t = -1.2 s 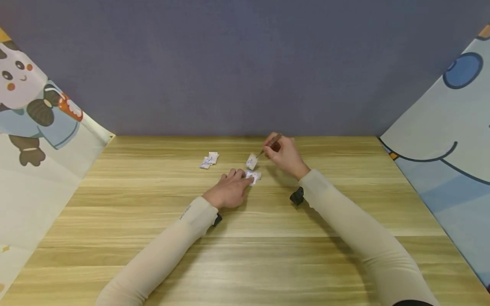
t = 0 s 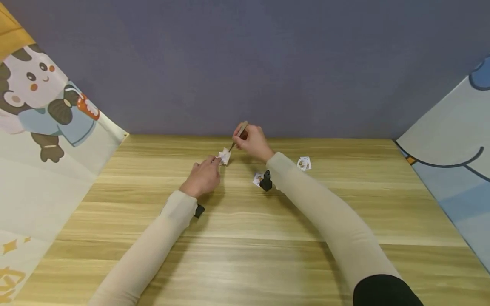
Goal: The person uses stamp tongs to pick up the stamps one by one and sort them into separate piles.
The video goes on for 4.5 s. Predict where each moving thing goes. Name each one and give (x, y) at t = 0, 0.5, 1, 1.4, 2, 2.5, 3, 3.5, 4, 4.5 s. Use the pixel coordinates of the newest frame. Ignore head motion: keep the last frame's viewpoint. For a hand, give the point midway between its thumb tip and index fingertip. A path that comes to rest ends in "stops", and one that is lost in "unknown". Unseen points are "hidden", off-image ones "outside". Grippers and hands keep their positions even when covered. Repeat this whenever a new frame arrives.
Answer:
metal stamp tongs: (238, 136) (231, 143) (235, 140) (256, 148) (272, 158) (273, 159) (272, 158) (294, 144) (309, 143) (311, 149)
white stamp with brown picture: (257, 179) (257, 179) (257, 179) (257, 179) (257, 179) (261, 181) (261, 177) (279, 163) (295, 162) (299, 166)
left hand: (220, 165) (221, 171) (221, 169) (231, 170) (257, 190) (257, 190) (257, 189) (258, 186) (276, 179) (295, 179)
right hand: (235, 138) (229, 145) (232, 143) (254, 148) (270, 162) (271, 162) (270, 160) (290, 148) (306, 145) (309, 152)

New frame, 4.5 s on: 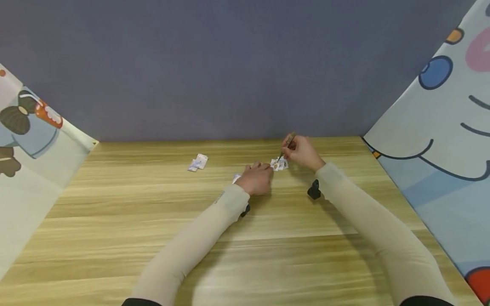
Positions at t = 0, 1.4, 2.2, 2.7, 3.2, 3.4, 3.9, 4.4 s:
metal stamp tongs: (286, 147) (269, 150) (251, 163) (250, 164) (253, 159) (263, 152) (288, 145) (290, 149)
white stamp with orange-brown picture: (240, 181) (240, 181) (240, 181) (241, 180) (243, 174) (249, 166) (275, 163) (278, 165)
left hand: (273, 177) (244, 170) (237, 191) (238, 192) (237, 192) (239, 190) (266, 179) (277, 179)
right hand: (285, 150) (266, 153) (249, 166) (248, 167) (251, 162) (260, 154) (286, 148) (289, 151)

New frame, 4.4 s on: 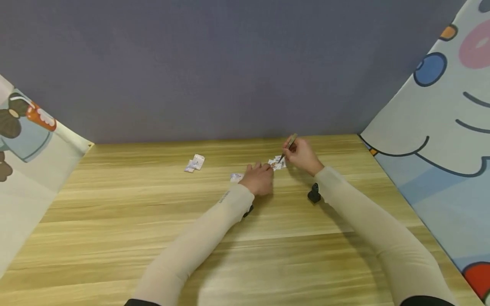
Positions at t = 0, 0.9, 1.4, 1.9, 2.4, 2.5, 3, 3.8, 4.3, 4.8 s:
metal stamp tongs: (287, 148) (277, 151) (259, 159) (254, 161) (254, 161) (255, 160) (254, 160) (252, 148) (226, 142) (203, 146)
white stamp with purple print: (237, 178) (237, 178) (237, 178) (237, 178) (237, 178) (240, 176) (240, 176) (235, 164) (212, 160) (197, 162)
left hand: (274, 178) (257, 175) (237, 181) (234, 187) (235, 188) (235, 188) (236, 189) (231, 184) (205, 170) (195, 171)
right hand: (286, 150) (275, 152) (258, 160) (252, 163) (253, 162) (253, 162) (252, 161) (250, 150) (224, 143) (201, 147)

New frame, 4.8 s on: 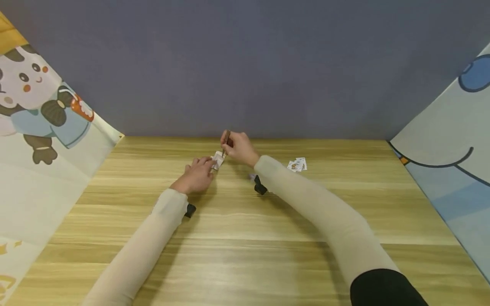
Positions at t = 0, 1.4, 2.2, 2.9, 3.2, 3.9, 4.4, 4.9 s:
metal stamp tongs: (226, 144) (255, 144) (269, 162) (269, 161) (270, 156) (239, 143) (224, 141) (225, 145)
pale lilac stamp: (253, 177) (253, 177) (253, 177) (257, 176) (255, 173) (225, 161) (218, 157) (216, 160)
left hand: (216, 167) (231, 171) (252, 183) (253, 185) (246, 180) (219, 163) (216, 167) (216, 173)
right hand: (223, 145) (252, 145) (268, 164) (266, 164) (267, 158) (237, 145) (222, 142) (223, 149)

